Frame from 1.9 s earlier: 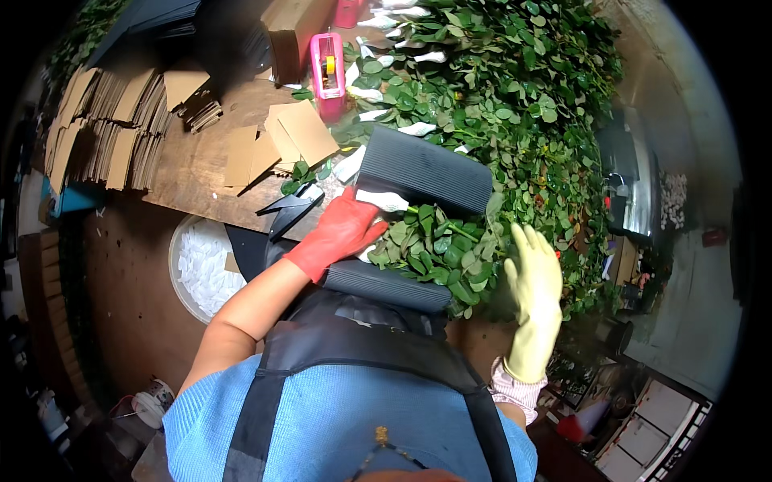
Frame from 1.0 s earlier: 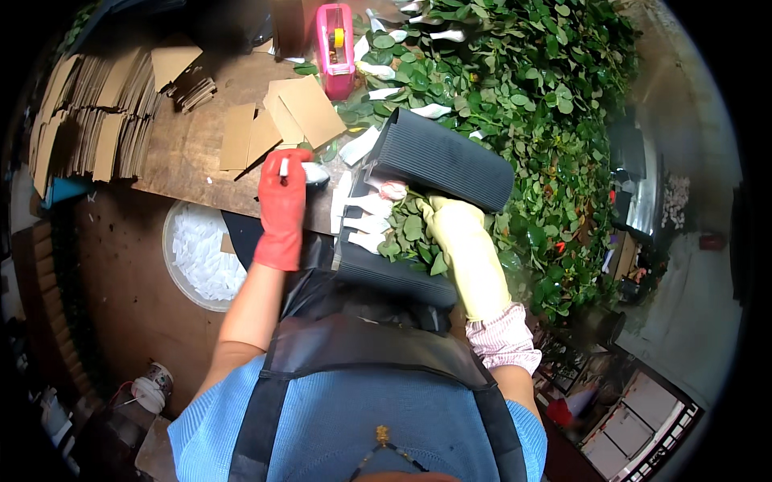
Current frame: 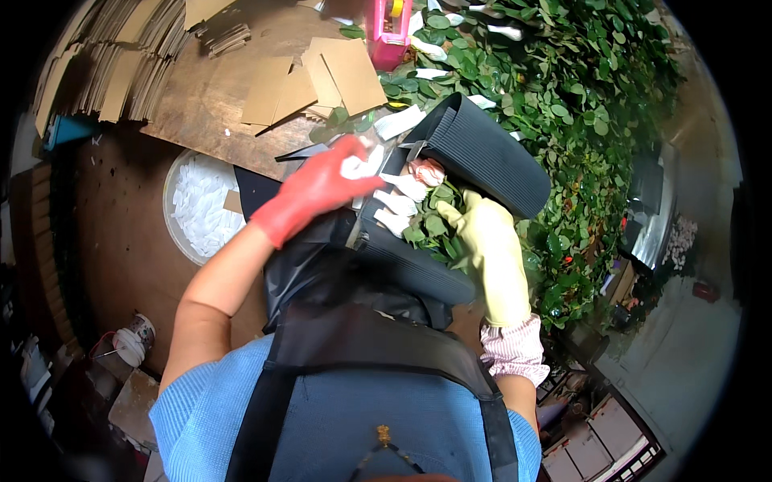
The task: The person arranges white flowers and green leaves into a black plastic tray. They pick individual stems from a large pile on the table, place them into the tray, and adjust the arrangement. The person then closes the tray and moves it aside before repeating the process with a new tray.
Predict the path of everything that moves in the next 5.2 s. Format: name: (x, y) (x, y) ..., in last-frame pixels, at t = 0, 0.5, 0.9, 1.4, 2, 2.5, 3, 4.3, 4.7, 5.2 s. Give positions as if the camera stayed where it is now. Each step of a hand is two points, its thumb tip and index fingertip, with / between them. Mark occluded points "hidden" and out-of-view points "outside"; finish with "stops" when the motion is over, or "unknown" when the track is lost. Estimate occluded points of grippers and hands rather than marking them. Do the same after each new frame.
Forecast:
bunch of pale pink roses: (438, 217) (438, 209) (442, 205) (443, 208) (434, 209) (446, 205) (436, 206) (424, 209) stops
white mesh bud sleeves: (356, 166) (342, 181) (332, 194) (378, 206) (200, 189) hidden hidden hidden hidden hidden
left hand: (376, 179)/(359, 168) (361, 190)/(348, 174) (338, 155)/(336, 160) (396, 212)/(387, 202) (199, 206)/(187, 188) (399, 231)/(403, 168) (395, 218)/(398, 166) (406, 201)/(397, 174) (414, 187)/(406, 142) (427, 185)/(427, 145)
right hand: (443, 202)/(462, 199) (446, 216)/(456, 194) (433, 223)/(440, 216) (425, 236)/(430, 227) (423, 240)/(414, 235) (427, 243)/(424, 238) (416, 221)/(422, 222) (433, 187)/(437, 187) (429, 197)/(433, 189) (438, 182)/(439, 182)

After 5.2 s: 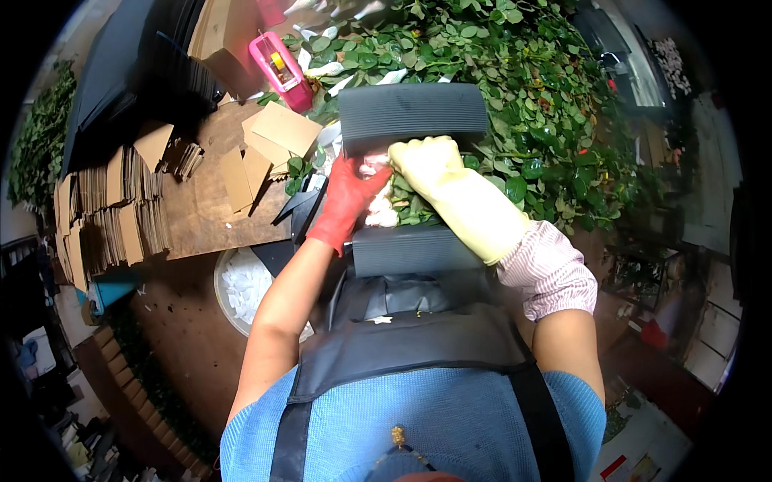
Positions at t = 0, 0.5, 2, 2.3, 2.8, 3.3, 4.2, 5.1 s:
black corrugated wrapping sheet: (414, 176) (414, 176) (414, 203) (414, 203) (428, 178) (426, 227) (416, 184) (416, 184)
brown cardboard piece: (287, 129) (287, 129) (287, 129) (287, 129) (287, 129) (279, 125) (398, 191) (381, 194)
left hand: (394, 171)/(375, 140) (393, 178)/(369, 144) (375, 173)/(368, 146) (359, 197)/(355, 192) (414, 221)/(426, 167) (435, 221)/(436, 169) (338, 181)/(335, 160) (382, 224)/(386, 211)
right hand: (405, 163)/(406, 162) (390, 175)/(389, 168) (466, 162)/(445, 150) (422, 205)/(412, 175) (424, 250)/(407, 220) (295, 142)/(292, 95) (405, 197)/(421, 203) (414, 118)/(405, 119)

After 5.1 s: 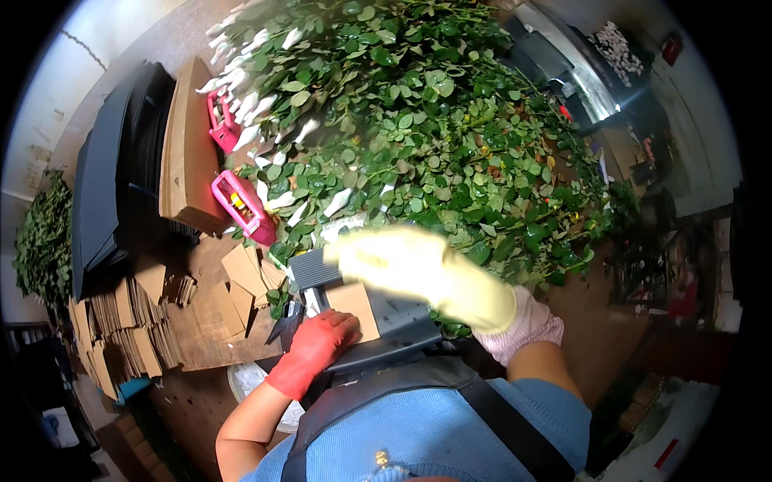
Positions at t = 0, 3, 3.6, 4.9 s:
bunch of leafy sleeved roses: hidden (290, 21) (406, 176) hidden
right hand: (353, 259)/(350, 254) (345, 2)/outside (444, 163)/(432, 149) (443, 311)/(427, 299)

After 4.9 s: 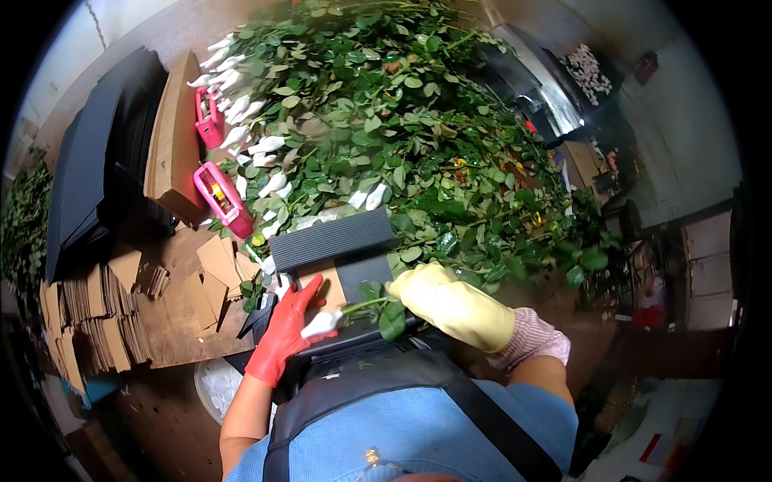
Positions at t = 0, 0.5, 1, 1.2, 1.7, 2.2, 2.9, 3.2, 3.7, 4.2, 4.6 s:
leafy rose stem: hidden hidden hidden hidden hidden (364, 186) (368, 212) (403, 285) (395, 288) hidden hidden
leafy rose stem: hidden hidden hidden hidden hidden hidden (373, 105) (373, 105) (377, 113) (396, 270) (392, 283)
left hand: (337, 331)/(320, 274) (325, 337)/(328, 313) (318, 338)/(324, 314) (324, 336)/(326, 314) (333, 332)/(334, 320) (335, 333)/(336, 320) (333, 327)/(331, 303) (334, 331)/(330, 287) (329, 318)/(332, 300) (327, 311)/(315, 273) (328, 316)/(324, 287)
right hand: (413, 301)/(397, 290) (421, 298)/(406, 269) (427, 287)/(411, 273) (426, 290)/(409, 270) (373, 118)/(357, 106) (423, 183)/(416, 183) (483, 182)/(466, 168) (457, 268)/(455, 262) (428, 147)/(430, 134) (475, 246)/(455, 236) (474, 277)/(464, 267)

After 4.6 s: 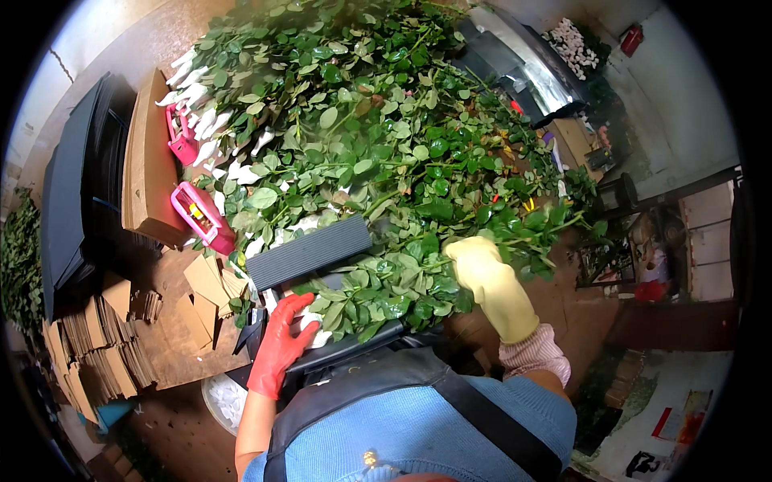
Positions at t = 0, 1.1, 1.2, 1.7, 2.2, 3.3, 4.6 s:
leafy rose stem: hidden (373, 273) (377, 286) (376, 303) (376, 303) hidden hidden
leafy rose stem: hidden hidden hidden (373, 264) (375, 273) (375, 266) (339, 257)
white mesh bud sleeves: hidden hidden hidden hidden hidden (320, 296) (256, 288)
left hand: (318, 327)/(311, 297) (316, 313)/(303, 281) (316, 311)/(302, 281) (313, 313)/(296, 283) (311, 312)/(303, 284) (318, 312)/(306, 279) (268, 282)/(267, 280)
right hand: (467, 272)/(457, 261) (456, 241)/(430, 229) (459, 244)/(433, 232) (463, 251)/(439, 237) (443, 213)/(430, 193) (441, 238)/(423, 217) (312, 283)/(313, 267)

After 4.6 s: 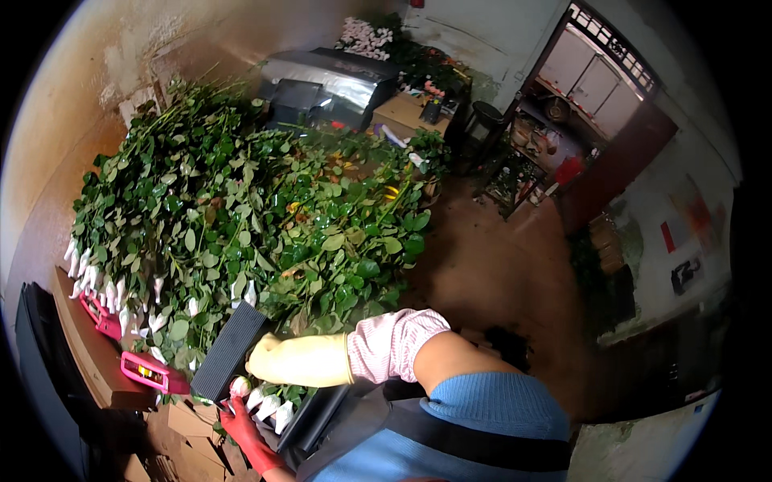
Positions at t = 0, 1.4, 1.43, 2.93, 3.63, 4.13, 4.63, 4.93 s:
leafy rose stem: (275, 343) hidden hidden (263, 363) stops
white mesh bud sleeves: (229, 407) (254, 436) (258, 430) (283, 416) hidden hidden hidden hidden
left hand: (234, 397)/(234, 396) (258, 429)/(251, 430) (265, 424)/(255, 423) (293, 415)/(280, 411) (278, 457)/(262, 449) (289, 412)/(250, 386) (304, 405)/(241, 388) (286, 394)/(241, 392)
right hand: (270, 377)/(263, 365) (294, 389)/(266, 366) (293, 392)/(267, 367) (299, 400)/(293, 397) (299, 393)/(299, 392) (299, 393)/(300, 391) (294, 384)/(293, 380) (287, 382)/(275, 372)

